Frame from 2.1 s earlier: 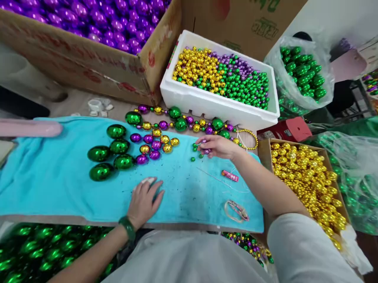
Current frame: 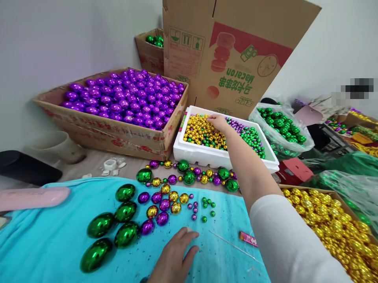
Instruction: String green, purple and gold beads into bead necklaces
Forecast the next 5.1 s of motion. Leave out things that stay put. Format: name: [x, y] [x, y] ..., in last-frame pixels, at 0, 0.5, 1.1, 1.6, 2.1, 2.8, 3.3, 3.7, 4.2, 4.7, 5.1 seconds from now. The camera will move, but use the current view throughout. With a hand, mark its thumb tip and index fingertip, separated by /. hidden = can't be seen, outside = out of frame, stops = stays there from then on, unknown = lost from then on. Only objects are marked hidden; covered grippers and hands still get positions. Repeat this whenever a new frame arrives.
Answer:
handful of small gold beads: hidden [219, 123] [216, 165] [201, 192] [188, 215] stops
long beading needle with thread: [229, 243] [229, 243] [229, 243] [229, 243] [229, 243] [230, 239] [231, 245] [218, 250] [218, 246] [236, 217] [232, 241]
left hand: [195, 247]/[198, 234] [195, 256]/[199, 242] [197, 260]/[200, 247] [177, 238]/[180, 226] [179, 236]/[180, 225] [193, 246]/[192, 240] [225, 280]/[222, 262] [225, 253]/[222, 249] [224, 252]/[223, 247] [208, 223]/[208, 223] [211, 212]/[212, 209]
right hand: [207, 121]/[206, 121] [217, 116]/[215, 117] [209, 153]/[203, 158] [181, 223]/[179, 218] [239, 231]/[236, 227] [256, 257]/[250, 257] [259, 260]/[255, 261] [249, 254]/[245, 255] [232, 261]/[229, 258] [262, 258]/[256, 253] [252, 264]/[248, 263]

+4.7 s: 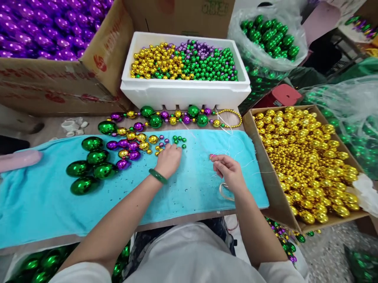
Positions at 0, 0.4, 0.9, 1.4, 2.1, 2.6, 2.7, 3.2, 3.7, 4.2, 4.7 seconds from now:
long beading needle with thread: [198, 140] [197, 159] [189, 157] [193, 153] [189, 162] [184, 165] [184, 165] [180, 165] [180, 164] [182, 166] [184, 169]
small green bead: hidden [168, 141] [160, 140] [199, 161] [195, 167] [192, 170] stops
medium purple bead: [134, 155] [134, 155] [134, 155] [134, 155] [144, 153] [139, 150] [140, 150] [150, 156] [149, 158] [150, 161] [157, 171]
left hand: [179, 153]/[181, 154] [166, 138]/[169, 136] [158, 138]/[161, 135] [162, 150]/[162, 144] [142, 155]/[143, 146] [132, 150]/[141, 141] [132, 150]/[141, 141] [145, 158]/[151, 148] [143, 161]/[150, 148] [146, 166]/[152, 150] [154, 178]/[164, 159]
right hand: [214, 161]/[212, 161] [208, 167]/[208, 169] [204, 168]/[203, 169] [201, 165]/[202, 166] [198, 169]/[199, 171] [197, 172]/[196, 175] [196, 172]/[196, 175] [194, 173]/[194, 175] [194, 172]/[195, 174] [193, 172]/[195, 173] [190, 172]/[193, 173]

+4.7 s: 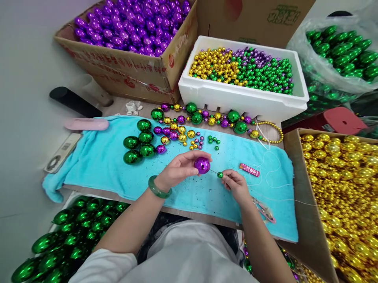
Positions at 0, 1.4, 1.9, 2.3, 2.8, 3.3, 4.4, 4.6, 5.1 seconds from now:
long beading needle with thread: [213, 171] [211, 164] [208, 162] [206, 163] [202, 166] [196, 167] [199, 165] stops
small green bead: [220, 175] [225, 175] [219, 173] [219, 174] [217, 178] [213, 179] [214, 177] [215, 177] [212, 178]
medium purple bead: [202, 165] [216, 168] [212, 167] [211, 168] [208, 171] stops
small gold bead: hidden [192, 144] [208, 161] [205, 162] [201, 164] [197, 166] [200, 164] stops
large green bead: [147, 150] [147, 150] [147, 150] [147, 149] [165, 147] [169, 149] [183, 158] stops
left hand: [200, 171]/[210, 156] [191, 146]/[193, 140] [199, 162]/[197, 145] [155, 152]/[145, 146] [163, 145]/[165, 140] [169, 148]/[167, 141] [196, 167]/[170, 140] [198, 169]/[173, 142] [199, 168]/[175, 142]
right hand: [222, 175]/[221, 177] [230, 178]/[228, 181] [220, 176]/[221, 178] [220, 176]/[220, 178] [220, 181]/[220, 183] [217, 182]/[217, 185] [217, 179]/[217, 182] [217, 179]/[217, 181] [213, 180]/[214, 182]

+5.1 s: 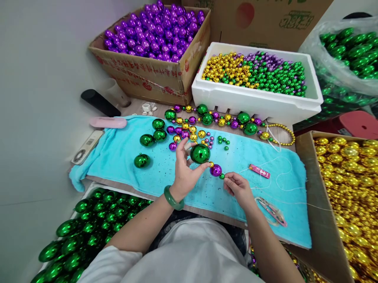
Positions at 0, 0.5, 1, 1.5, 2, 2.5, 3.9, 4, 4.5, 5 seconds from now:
long beading needle with thread: [210, 164] [212, 163] [195, 159] [182, 157] [209, 160] [221, 159] [221, 156] [221, 155] [213, 162] [210, 162]
small green bead: [222, 176] [228, 173] [231, 173] stops
medium purple bead: [216, 171] [221, 169] [221, 177] [222, 175] [223, 173] stops
small gold bead: [211, 164] [214, 164] [216, 174] [217, 175] stops
large green bead: [200, 154] [204, 157] [210, 168] [217, 177] [223, 184] stops
small purple bead: hidden hidden hidden hidden hidden [206, 138] [229, 171] [228, 170] [224, 173] [220, 174]
left hand: [212, 165]/[190, 140] [197, 151]/[198, 150] [191, 151]/[191, 152] [174, 148]/[174, 148] [211, 149]/[212, 149] [205, 135]/[209, 135] [176, 136]/[175, 135] [180, 137]/[176, 134] [177, 130]/[187, 131] [179, 129]/[190, 135]
right hand: [223, 178]/[224, 180] [231, 173]/[230, 170] [232, 170]/[226, 168] [201, 171]/[197, 171] [218, 176]/[212, 174] [234, 178]/[229, 178] [231, 176]/[229, 176] [230, 175]/[228, 176] [227, 176]/[225, 177] [224, 178]/[221, 179]

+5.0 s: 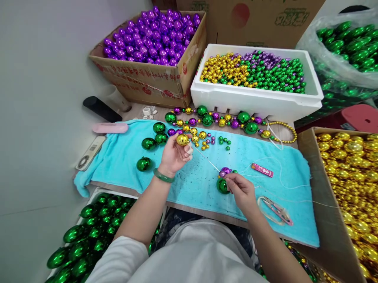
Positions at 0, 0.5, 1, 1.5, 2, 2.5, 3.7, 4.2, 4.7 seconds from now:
long beading needle with thread: [211, 163] [211, 162] [215, 164] [218, 169] [218, 171] [228, 162] [218, 159] [219, 154] [210, 163]
small purple bead: [223, 175] [223, 174] [225, 175] [228, 176] [226, 178] [237, 175] [230, 173] [232, 172] [226, 175]
medium gold bead: [182, 141] [194, 148] [200, 150] [207, 161] [211, 167] [231, 167] [223, 165] [226, 164] [216, 169]
small green bead: hidden hidden hidden hidden hidden hidden [196, 139] [221, 158] [209, 163]
left hand: [179, 131]/[191, 137] [192, 140]/[201, 140] [200, 152]/[206, 141] [217, 178]/[218, 149] [221, 182]/[224, 158] [222, 151]/[225, 149] [195, 137]/[199, 135] [182, 144]/[180, 140] [177, 145]/[177, 138]
right hand: [226, 179]/[223, 180] [227, 179]/[224, 180] [229, 179]/[227, 180] [229, 178]/[227, 180] [227, 179]/[225, 180] [238, 177]/[236, 179] [235, 177]/[233, 179] [235, 174]/[234, 176] [229, 178]/[228, 180]

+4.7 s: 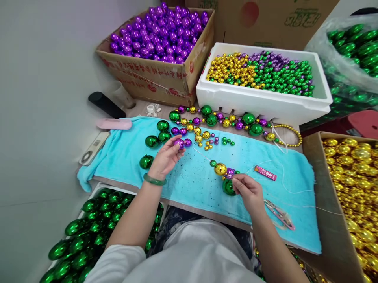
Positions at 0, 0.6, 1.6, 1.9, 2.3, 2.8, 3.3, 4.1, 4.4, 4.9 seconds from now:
long beading needle with thread: [213, 164] [210, 162] [214, 166] [215, 166] [213, 166] [215, 167] [196, 157] [161, 120] [157, 101] hidden
small purple bead: [229, 176] [229, 177] [233, 177] [234, 177] [230, 177] [230, 178] [212, 174] [203, 166] [202, 163] [201, 159]
medium gold bead: [220, 170] [219, 170] [225, 173] [224, 173] [222, 173] [222, 173] [207, 168] [194, 164] [194, 162] [194, 160]
small green bead: [213, 164] [211, 164] [219, 169] [218, 168] [216, 169] [210, 167] [202, 164] hidden hidden hidden
medium purple bead: [180, 144] [185, 145] [197, 159] [197, 160] [194, 160] [203, 164] [196, 157] [189, 157] [195, 160] [192, 158]
left hand: [181, 145]/[182, 137] [184, 144]/[185, 136] [207, 169]/[198, 138] [208, 171]/[198, 138] [206, 172]/[196, 138] [214, 175]/[207, 154] [190, 143]/[196, 143] [160, 123]/[167, 111] [203, 164]/[200, 156] [193, 160]/[194, 161]
right hand: [233, 180]/[231, 181] [233, 180]/[231, 182] [233, 179]/[231, 181] [232, 178]/[231, 180] [228, 179]/[227, 180] [228, 179]/[227, 180] [214, 174]/[213, 170] [187, 148]/[187, 151] [184, 143]/[186, 145] [295, 161]/[297, 156]

